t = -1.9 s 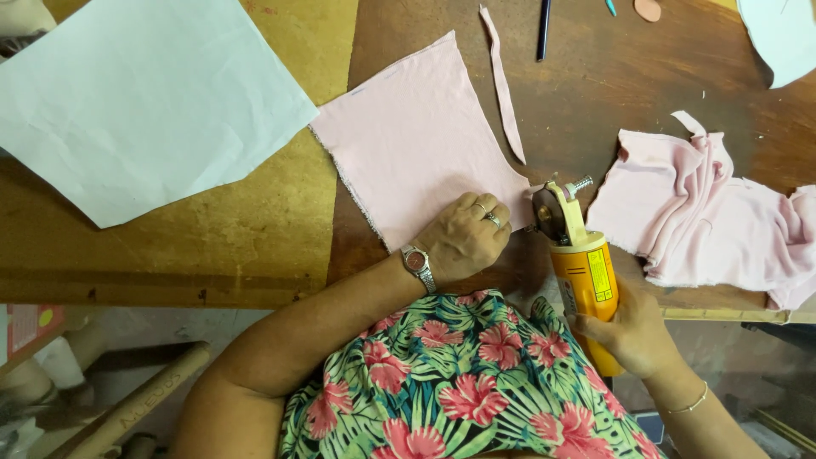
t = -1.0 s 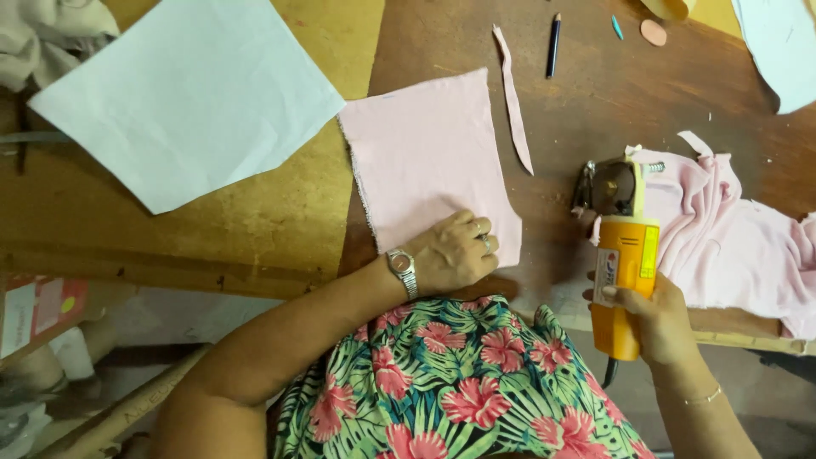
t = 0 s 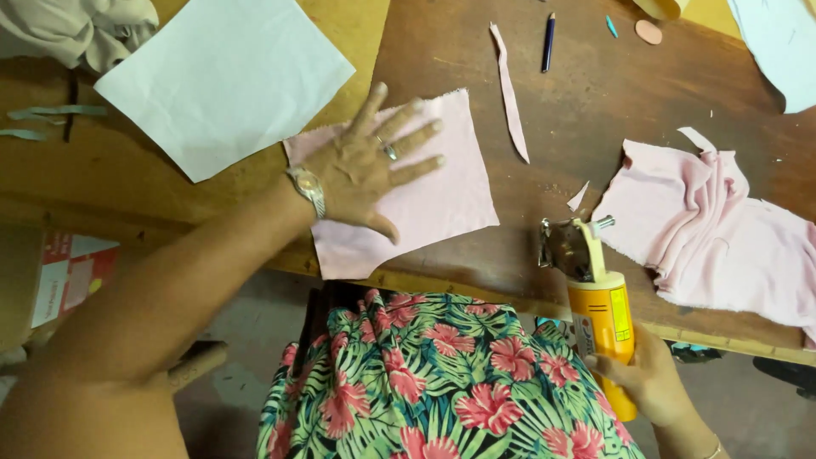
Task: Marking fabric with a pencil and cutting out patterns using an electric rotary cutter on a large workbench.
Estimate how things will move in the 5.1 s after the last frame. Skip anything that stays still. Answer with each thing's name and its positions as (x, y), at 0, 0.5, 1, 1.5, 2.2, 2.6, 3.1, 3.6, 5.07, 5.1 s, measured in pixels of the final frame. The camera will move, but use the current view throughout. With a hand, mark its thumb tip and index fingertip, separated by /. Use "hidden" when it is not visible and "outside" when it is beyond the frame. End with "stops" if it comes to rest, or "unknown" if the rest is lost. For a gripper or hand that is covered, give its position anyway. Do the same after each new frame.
yellow electric rotary cutter: (597, 312) (556, 307) (549, 292) (548, 287) (543, 267) (540, 251) (534, 230) (532, 206) (654, 293) (651, 291)
left hand: (403, 245)/(447, 158) (464, 211)/(464, 219) (473, 211)/(468, 230) (464, 227)/(453, 143) (464, 226)/(453, 144) (459, 228)/(452, 143) (459, 225)/(452, 142) (461, 226)/(451, 141) (462, 234)/(441, 162) (467, 241)/(453, 166)
right hand: (590, 358)/(601, 345) (545, 355)/(555, 325) (551, 347)/(557, 329) (545, 342)/(551, 317) (533, 319)/(547, 299) (526, 302)/(548, 286) (515, 280)/(535, 257) (509, 253)/(534, 232) (644, 325)/(633, 287) (644, 327)/(630, 287)

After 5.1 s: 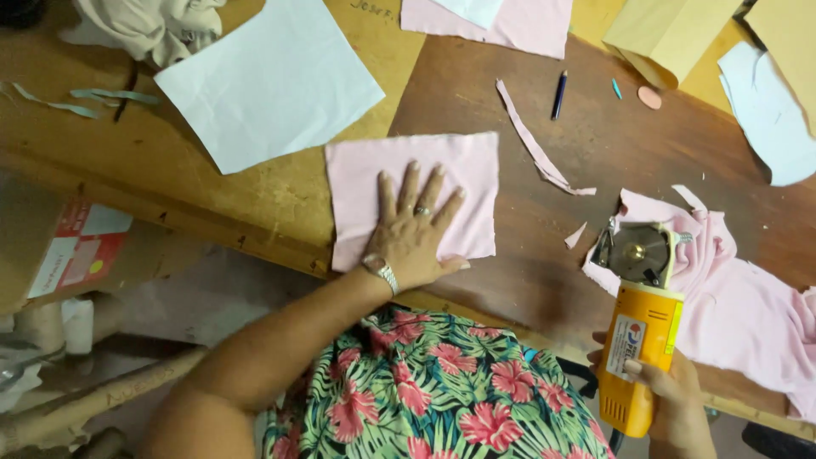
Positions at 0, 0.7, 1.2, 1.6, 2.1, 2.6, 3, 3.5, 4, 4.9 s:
yellow electric rotary cutter: (640, 329) (622, 323) (609, 324) (606, 321) (585, 332) (589, 332) (586, 347) (538, 355) (513, 350) (510, 332)
pink fabric panel: (412, 204) (416, 137) (417, 147) (449, 171) (449, 179) (455, 181) (426, 201) (418, 195) stops
left hand: (468, 259)/(463, 186) (456, 287)/(491, 212) (429, 226)/(434, 235) (515, 287)/(503, 268) (443, 243)/(463, 169) (373, 195)/(384, 191) (395, 262)/(391, 255) (467, 260)/(464, 260) (467, 256)/(464, 260) (466, 264)/(468, 266)
right hand: (630, 362)/(620, 324) (616, 368)/(603, 330) (603, 363)/(590, 326) (595, 362)/(581, 329) (578, 376)/(573, 354) (582, 380)/(569, 350) (581, 393)/(571, 364) (512, 403)/(532, 393) (477, 389)/(503, 389) (473, 368)/(499, 369)

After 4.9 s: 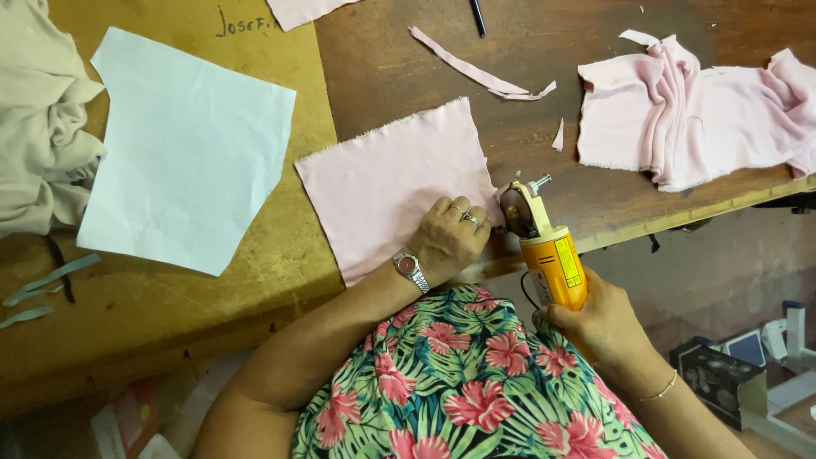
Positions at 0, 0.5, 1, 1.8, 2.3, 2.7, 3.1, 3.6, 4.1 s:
yellow electric rotary cutter: (551, 261) (552, 265) (549, 262) (547, 253) (546, 247) (545, 241) (543, 231) (541, 212) (603, 202)
left hand: (478, 225)/(480, 225) (476, 205)/(484, 210) (487, 222)/(481, 171) (486, 223)/(480, 170) (484, 222)/(478, 169) (484, 222)/(477, 167) (486, 222)/(473, 165) (487, 225)/(473, 163) (467, 225)/(440, 146)
right hand: (538, 312)/(558, 296) (545, 315)/(562, 303) (543, 312)/(561, 302) (539, 302)/(556, 286) (538, 297)/(559, 276) (531, 290)/(555, 265) (531, 281)/(553, 257) (527, 255)/(551, 239) (595, 237)/(589, 217)

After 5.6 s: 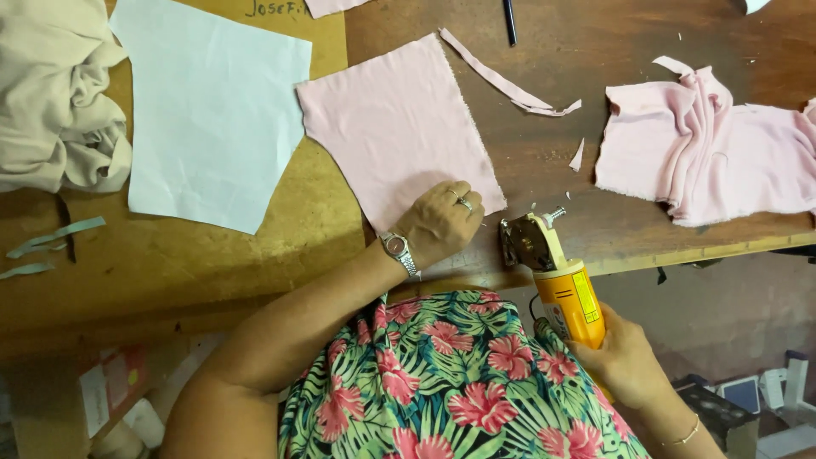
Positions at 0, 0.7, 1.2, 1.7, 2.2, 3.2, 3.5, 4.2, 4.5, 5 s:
yellow electric rotary cutter: (565, 293) (556, 276) (553, 264) (549, 251) (547, 246) (539, 219) (537, 212) (530, 186) (526, 175) (521, 159)
left hand: (468, 192)/(471, 212) (473, 202)/(468, 167) (475, 220)/(469, 157) (476, 220)/(467, 155) (475, 221)/(466, 153) (472, 222)/(456, 144) (458, 176)/(441, 106) (451, 182)/(432, 90) (452, 181)/(430, 86) (444, 158)/(430, 89)
right hand: (568, 345)/(574, 333) (551, 328)/(566, 314) (546, 315)/(565, 300) (545, 301)/(562, 281) (534, 296)/(556, 272) (530, 272)/(552, 246) (529, 259)/(553, 235) (520, 235)/(545, 211) (512, 222)/(538, 197) (507, 209)/(535, 183)

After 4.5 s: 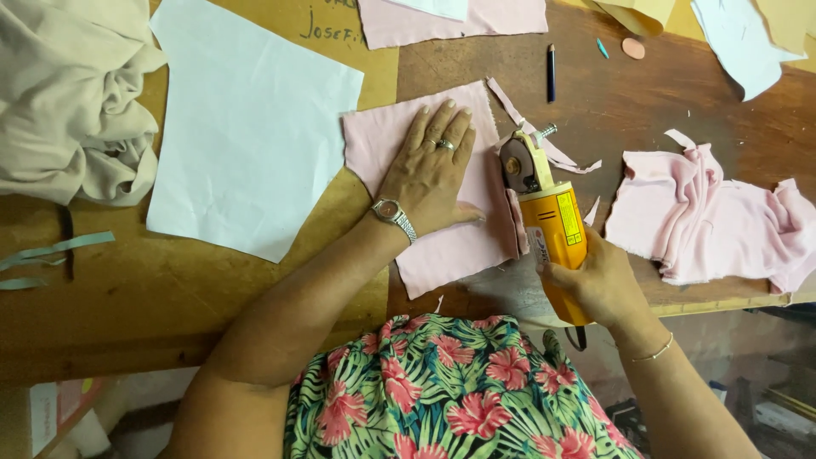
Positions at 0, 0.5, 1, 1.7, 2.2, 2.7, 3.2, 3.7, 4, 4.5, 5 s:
yellow electric rotary cutter: (551, 226) (549, 210) (544, 190) (539, 165) (575, 140) (670, 201) (651, 163) (611, 166) (611, 168) (621, 179) (621, 179)
pink fabric panel: (435, 185) (436, 185) (437, 189) (437, 190) (438, 188) (432, 188) (418, 207) (409, 192) (427, 192) (418, 196) (490, 309)
left hand: (478, 221)/(472, 128) (472, 198)/(469, 130) (475, 197)/(470, 123) (470, 195)/(469, 121) (474, 201)/(464, 130) (489, 192)/(492, 109) (461, 206)/(447, 150) (493, 252)/(486, 263) (459, 203)/(465, 200) (508, 257)/(523, 246) (524, 307)/(514, 282)
right hand: (536, 270)/(558, 246) (533, 257)/(557, 233) (529, 235)/(554, 212) (524, 214)/(549, 189) (573, 186)/(555, 163) (659, 234)/(635, 191) (624, 204)/(658, 181) (586, 206)/(654, 169) (589, 214)/(651, 176) (477, 274)/(487, 236) (519, 334)/(516, 298)

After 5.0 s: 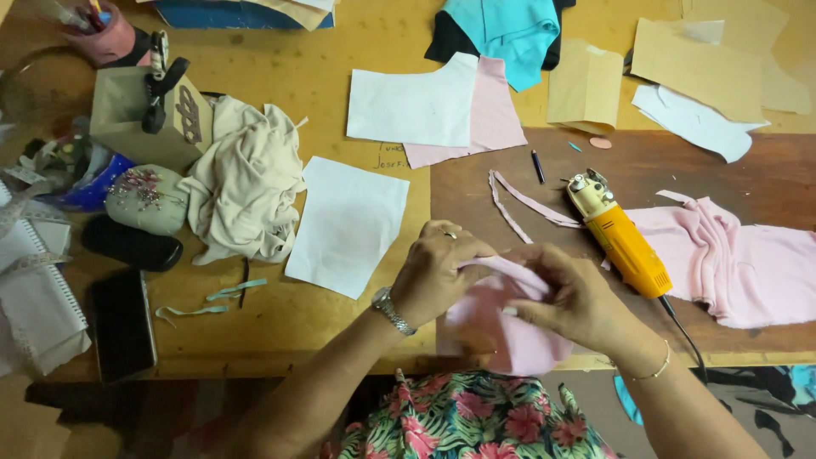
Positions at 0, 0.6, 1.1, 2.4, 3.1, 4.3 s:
pink fabric panel: (507, 316) (497, 270) (477, 266) stops
pink fabric panel: (482, 122) (482, 122) (482, 122) (482, 122) (453, 120) (432, 129)
white paper pattern: (414, 105) (414, 105) (414, 106) (324, 204) stops
dark blue pencil: (537, 167) (537, 167) hidden hidden hidden (457, 155)
left hand: (502, 273)/(494, 259) (427, 275)/(410, 245) (397, 250)/(393, 234) (369, 256)/(373, 240) (423, 159)/(422, 161) (458, 180)/(429, 119)
right hand: (514, 307)/(504, 278) (524, 211)/(516, 194) (466, 132)/(489, 122) (532, 168)/(539, 162) (503, 159)/(500, 155) (458, 156)/(459, 152)

